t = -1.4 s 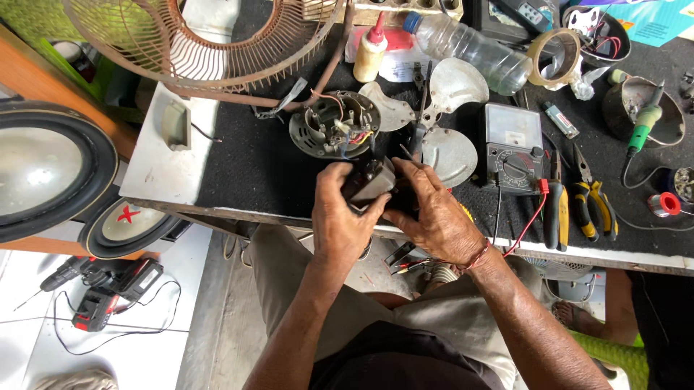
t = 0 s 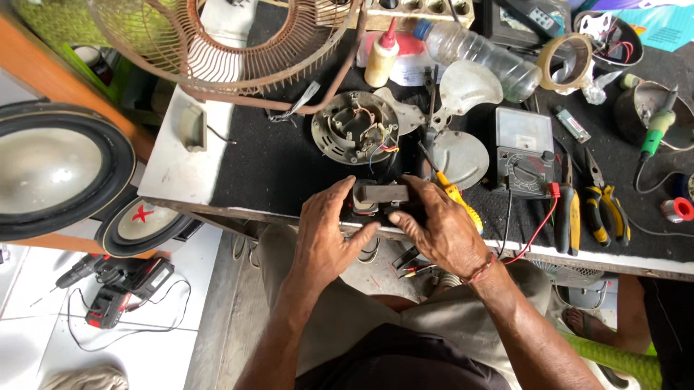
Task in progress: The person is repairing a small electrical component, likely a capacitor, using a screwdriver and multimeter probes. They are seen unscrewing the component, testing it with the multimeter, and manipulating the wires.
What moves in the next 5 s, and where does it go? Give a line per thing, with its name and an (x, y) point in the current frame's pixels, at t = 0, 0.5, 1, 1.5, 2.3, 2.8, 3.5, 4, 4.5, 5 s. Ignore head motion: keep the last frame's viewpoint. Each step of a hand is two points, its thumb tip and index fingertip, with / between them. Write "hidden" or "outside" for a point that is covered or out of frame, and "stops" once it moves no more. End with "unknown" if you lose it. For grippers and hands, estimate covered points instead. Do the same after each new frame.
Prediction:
thin colored motor lead wires: (378, 152) (382, 150) (380, 149) (379, 149) (386, 151) (393, 140) (409, 151) (413, 157) (424, 167) (424, 170)
left hand: (377, 228)/(354, 180) (352, 150)/(356, 117) (350, 146)/(356, 122) (369, 120)/(371, 109) (362, 118)/(361, 115) (373, 120)/(375, 113) (370, 122)/(371, 126) (369, 138)/(363, 115) (417, 178)/(424, 162) (417, 171)/(425, 163)
right hand: (392, 213)/(404, 174) (401, 154)/(396, 141) (410, 158)/(403, 139) (417, 145)/(414, 133) (421, 135)/(418, 123) (408, 141)/(401, 138) (440, 171)/(437, 160) (436, 179)/(430, 172) (429, 174)/(428, 173) (444, 178)/(450, 159)

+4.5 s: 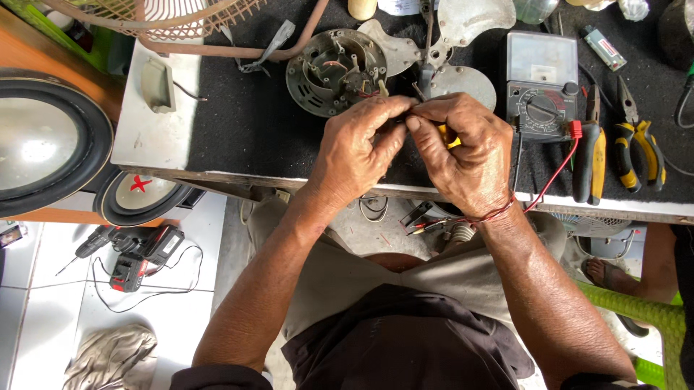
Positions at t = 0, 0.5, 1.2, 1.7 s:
thin colored motor lead wires: (410, 109) (411, 114) (423, 126) (417, 132)
left hand: (404, 125)/(411, 103) (404, 116)/(413, 106) (415, 121)/(422, 121) (411, 126)/(416, 121)
right hand: (414, 117)/(413, 117) (430, 120)/(438, 97) (440, 124)/(445, 128) (426, 141)/(428, 131)

